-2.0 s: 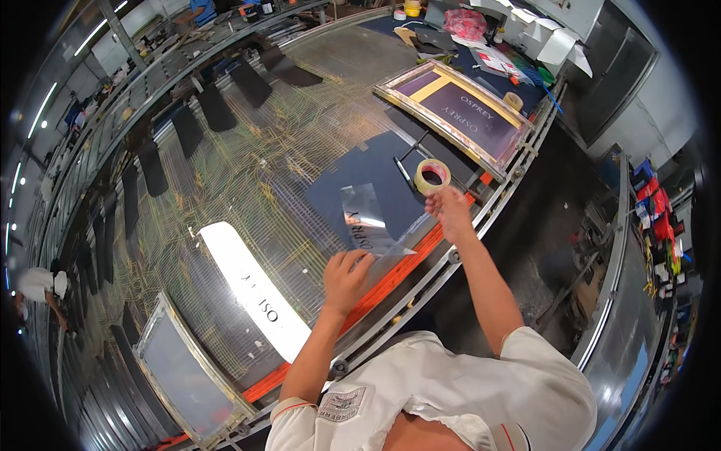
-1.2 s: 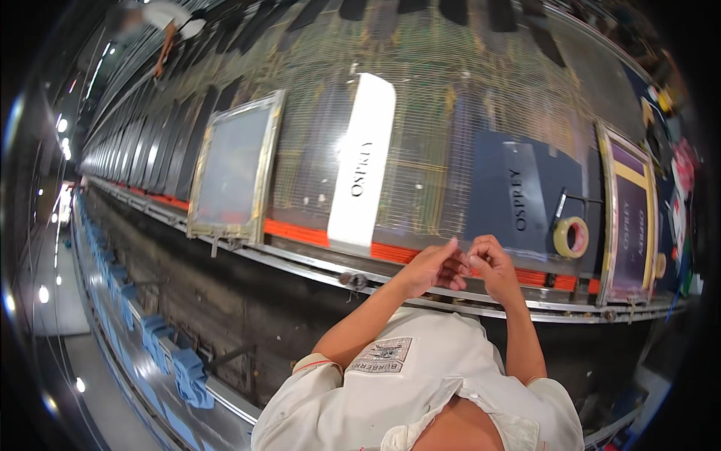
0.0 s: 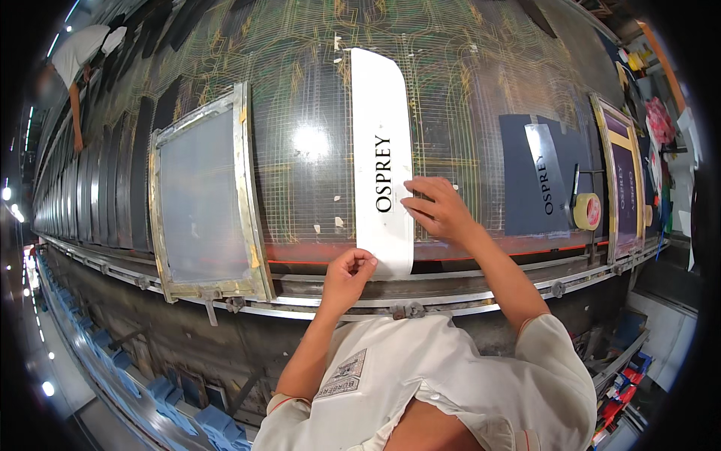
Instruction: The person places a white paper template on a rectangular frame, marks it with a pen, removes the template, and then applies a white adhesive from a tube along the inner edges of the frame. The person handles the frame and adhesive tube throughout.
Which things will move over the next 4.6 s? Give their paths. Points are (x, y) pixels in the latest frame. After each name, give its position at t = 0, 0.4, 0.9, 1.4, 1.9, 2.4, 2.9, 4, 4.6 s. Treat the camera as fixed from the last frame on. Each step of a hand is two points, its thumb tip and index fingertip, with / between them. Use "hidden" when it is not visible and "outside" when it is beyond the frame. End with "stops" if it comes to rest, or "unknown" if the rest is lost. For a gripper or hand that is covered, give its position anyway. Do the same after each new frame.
left hand: (374, 262)/(372, 262) (383, 266)/(380, 240) (382, 269)/(382, 246) (382, 270)/(382, 245) (383, 269)/(383, 245) (383, 268)/(383, 245) (384, 276)/(385, 252) (383, 278)/(385, 253) (384, 269)/(386, 245)
right hand: (413, 212)/(408, 203) (412, 219)/(406, 210) (411, 221)/(406, 213) (411, 222)/(405, 214) (411, 223)/(406, 214) (410, 225)/(404, 213) (396, 167)/(386, 154) (410, 207)/(403, 196) (408, 228)/(405, 221)

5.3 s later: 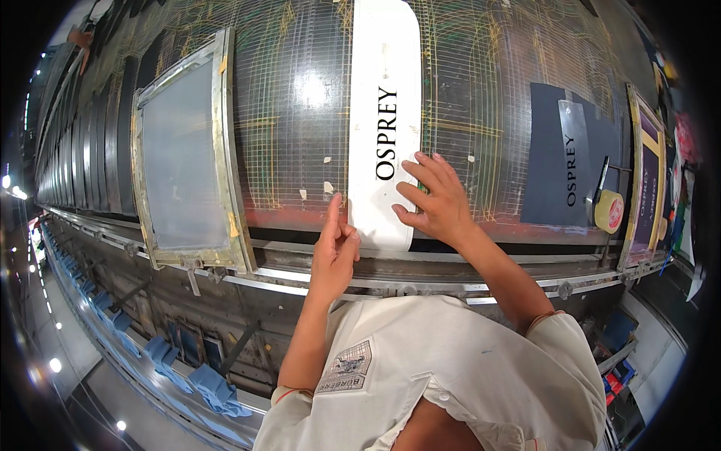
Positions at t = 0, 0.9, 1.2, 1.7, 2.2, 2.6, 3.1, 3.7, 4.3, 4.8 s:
left hand: (356, 237)/(335, 196) (378, 215)/(338, 180) (373, 217)/(319, 185) (365, 225)/(309, 196) (363, 254)/(369, 231) (362, 255)/(367, 237) (369, 254)/(370, 232) (363, 239)/(362, 227) (149, 237)/(141, 229) (145, 231)/(149, 235)
right hand: (399, 205)/(403, 188) (397, 206)/(402, 189) (398, 205)/(403, 188) (398, 206)/(403, 188) (402, 211)/(408, 198) (403, 211)/(409, 197) (400, 209)/(405, 194) (459, 157)/(454, 144) (236, 215)/(260, 179) (232, 218)/(259, 171)

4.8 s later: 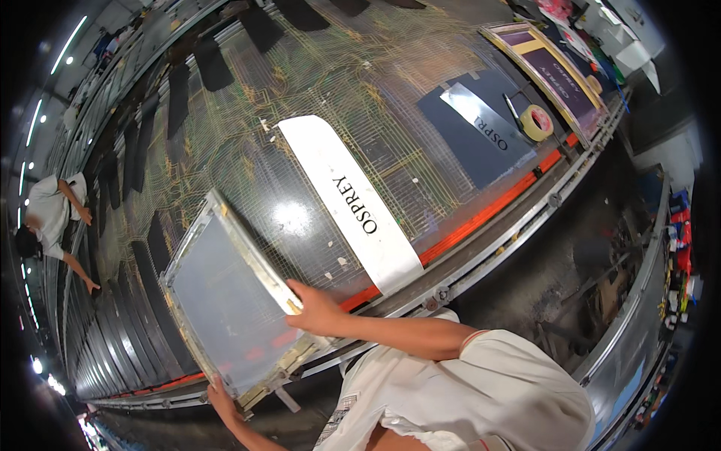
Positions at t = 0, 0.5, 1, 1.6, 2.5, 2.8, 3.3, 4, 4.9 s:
metal screen-printing frame with grey mesh: (234, 302) (367, 166) (375, 186) (378, 188) (379, 189) (380, 190) (380, 198) stops
black and silver marker pen: (513, 112) (513, 112) (513, 112) (513, 112) (514, 110) (471, 141) (385, 214) (425, 188) (404, 218)
left hand: (215, 375)/(220, 379) (352, 258)/(331, 258) (362, 275)/(332, 273) (364, 274)/(331, 271) (363, 289)/(339, 274) (365, 284)/(350, 267) (379, 242)/(364, 242) (292, 242)/(307, 237) (367, 253)/(370, 244)
right hand: (288, 319)/(290, 280) (460, 172)/(465, 144) (468, 202)/(472, 171) (465, 202)/(471, 172) (515, 124)/(520, 127) (483, 142)/(480, 140) (381, 212)/(380, 213) (401, 193)/(399, 194) (385, 227)/(393, 221)

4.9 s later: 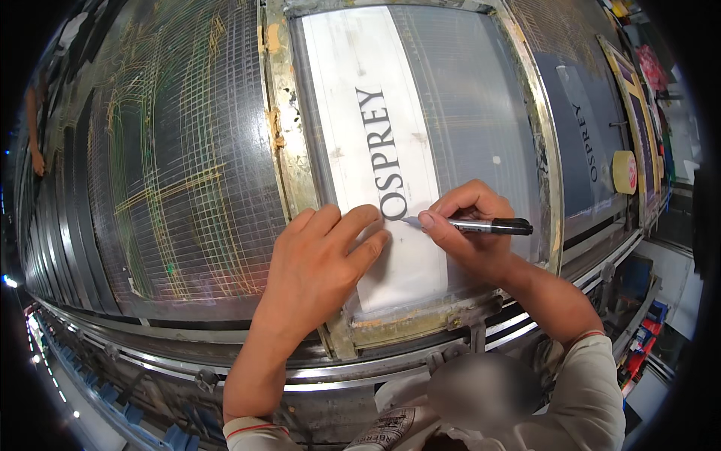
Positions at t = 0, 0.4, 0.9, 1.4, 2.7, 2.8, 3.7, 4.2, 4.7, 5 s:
black and silver marker pen: (467, 224) (461, 243) stops
right hand: (421, 221)/(439, 216) (418, 233)/(445, 244) (416, 233)/(445, 243) (416, 232)/(446, 243) (415, 233)/(445, 243) (415, 233)/(444, 243) (422, 233)/(446, 239) (415, 234)/(444, 244) stops

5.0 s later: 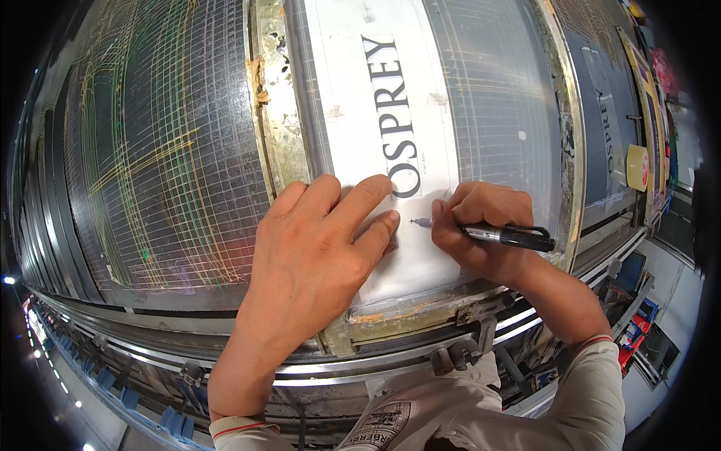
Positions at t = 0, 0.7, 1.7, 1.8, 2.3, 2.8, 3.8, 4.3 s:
black and silver marker pen: (486, 232) (491, 226) (542, 92) (487, 17) (440, 5) stops
left hand: (374, 241)/(388, 218) (374, 240)/(387, 220) (383, 251)/(391, 228) (383, 253)/(390, 229) (380, 253)/(382, 234) stops
right hand: (426, 213)/(464, 229) (434, 210)/(467, 226) (484, 65)/(499, 80) outside/(445, 14) (383, 0)/(417, 16) (385, 2)/(419, 18) stops

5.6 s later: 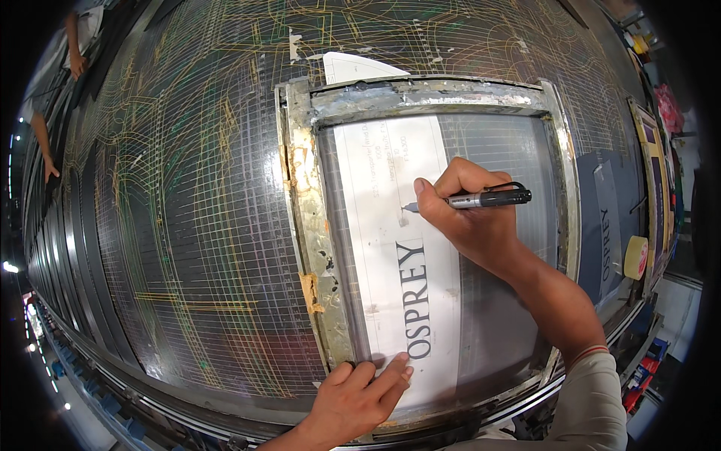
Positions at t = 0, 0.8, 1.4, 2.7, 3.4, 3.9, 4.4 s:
black and silver marker pen: (467, 201) (466, 198) (468, 198) (468, 200) (468, 197) (468, 197) (478, 181)
right hand: (417, 191)/(446, 209) (414, 192)/(443, 210) (417, 191)/(447, 208) (416, 191)/(445, 209) (418, 189)/(446, 209) (418, 190)/(448, 209) (428, 171)/(454, 192)

